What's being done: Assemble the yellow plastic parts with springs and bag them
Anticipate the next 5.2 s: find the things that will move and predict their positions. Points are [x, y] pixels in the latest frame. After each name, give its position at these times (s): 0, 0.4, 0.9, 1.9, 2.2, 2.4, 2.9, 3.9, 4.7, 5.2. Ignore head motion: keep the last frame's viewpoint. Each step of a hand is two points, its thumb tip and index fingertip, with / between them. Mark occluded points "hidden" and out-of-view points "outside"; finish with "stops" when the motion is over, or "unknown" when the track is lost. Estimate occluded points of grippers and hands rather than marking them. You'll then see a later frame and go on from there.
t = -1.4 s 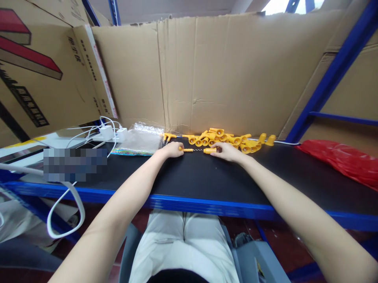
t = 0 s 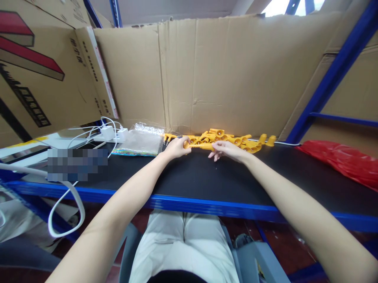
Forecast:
yellow T-handle with metal spiral: [191, 145] [191, 146] [191, 146] [192, 145] [197, 140] [204, 127] [227, 113] hidden hidden hidden
yellow bell-shaped sleeve: [207, 146] [205, 147] [206, 146] [207, 145] [214, 138] [223, 128] [238, 121] [229, 135] hidden hidden
left hand: [190, 149]/[190, 144] [190, 149]/[189, 145] [193, 150]/[190, 143] [196, 151]/[192, 143] [197, 149]/[193, 133] [194, 146]/[192, 133] [192, 148]/[193, 143] [187, 145]/[189, 145] [177, 147]/[175, 146] [184, 146]/[183, 150]
right hand: [210, 146]/[212, 148] [209, 146]/[210, 147] [209, 142]/[212, 153] [211, 144]/[212, 144] [218, 135]/[218, 136] [227, 127]/[229, 129] [232, 125]/[241, 118] [227, 135]/[230, 126] [237, 144]/[237, 139] [245, 138]/[244, 134]

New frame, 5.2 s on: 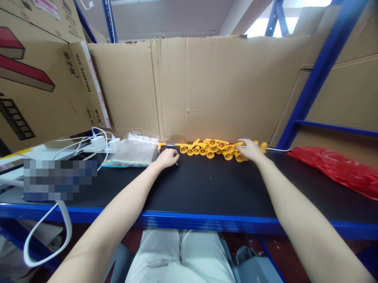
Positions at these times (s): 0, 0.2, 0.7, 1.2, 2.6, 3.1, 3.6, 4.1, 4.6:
yellow T-handle with metal spiral: [176, 161] [179, 161] [179, 161] [179, 161] [178, 160] [179, 160] [182, 160] [183, 157] [184, 156]
yellow bell-shaped sleeve: [263, 147] [263, 147] [263, 147] [263, 147] [263, 140] [203, 158] [196, 162] [198, 158] [198, 157]
right hand: [238, 146]/[237, 141] [256, 146]/[255, 141] [255, 159]/[252, 156] [256, 153]/[259, 149] [258, 143]/[261, 139] [210, 161]/[207, 154] [201, 165]/[196, 158] [203, 159]/[199, 154] [202, 152]/[201, 157]

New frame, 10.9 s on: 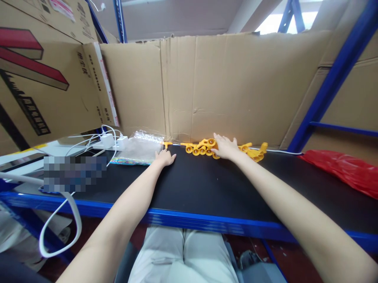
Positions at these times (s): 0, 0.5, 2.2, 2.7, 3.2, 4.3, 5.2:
yellow T-handle with metal spiral: [167, 144] [167, 144] [186, 159] [186, 158] [184, 158] [189, 158] [192, 155]
yellow bell-shaped sleeve: [264, 147] [264, 147] hidden [279, 152] [248, 128] [205, 156] [207, 156]
left hand: [176, 154]/[170, 155] [181, 156]/[177, 157] [185, 160]/[186, 156] [183, 159]/[184, 157] [179, 158]/[180, 157] [185, 160]/[186, 159] [189, 158]/[189, 153]
right hand: [213, 148]/[214, 134] [229, 145]/[228, 138] unknown

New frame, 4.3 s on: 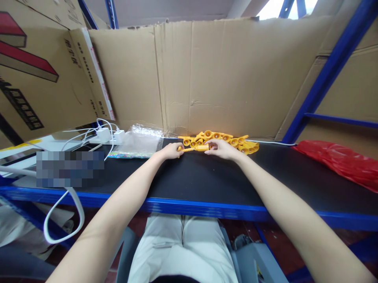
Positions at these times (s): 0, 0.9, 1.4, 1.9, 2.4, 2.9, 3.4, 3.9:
left hand: [183, 153]/[184, 151] [186, 151]/[187, 146] [186, 150]/[187, 146] [186, 149]/[187, 145] [187, 150]/[188, 145] stops
right hand: [206, 153]/[204, 146] [207, 146]/[207, 150] [207, 147]/[207, 146] [208, 137]/[207, 150] [206, 139]/[209, 151] [207, 136]/[212, 147] [206, 145]/[207, 142] [208, 147]/[206, 139]

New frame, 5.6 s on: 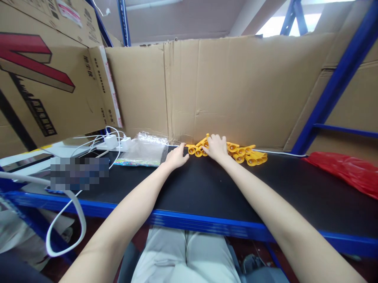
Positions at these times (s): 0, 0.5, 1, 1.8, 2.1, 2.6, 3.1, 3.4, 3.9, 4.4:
clear plastic bag: [144, 150] [144, 150] [144, 150] [144, 148] [145, 149] [147, 148] [156, 148] [168, 151] [170, 155] [170, 158]
assembled yellow corkscrew: hidden hidden hidden [192, 147] [192, 147] [201, 149] [202, 150] [202, 144] [196, 151] [200, 163]
left hand: [188, 155]/[186, 145] [189, 156]/[188, 149] [189, 156]/[188, 149] [166, 157]/[164, 149] [166, 159]/[163, 153] [171, 155]/[164, 154] [168, 160]/[170, 155] [166, 160]/[175, 156] [180, 159]/[176, 154] [171, 162]/[177, 159]
right hand: [203, 145]/[208, 142] [200, 146]/[207, 144] [197, 146]/[206, 145] [186, 153]/[185, 150] [192, 154]/[190, 151] [199, 156]/[199, 153] [199, 155]/[202, 151] [202, 146]/[205, 145] [201, 153]/[199, 147] [211, 167]/[204, 158]

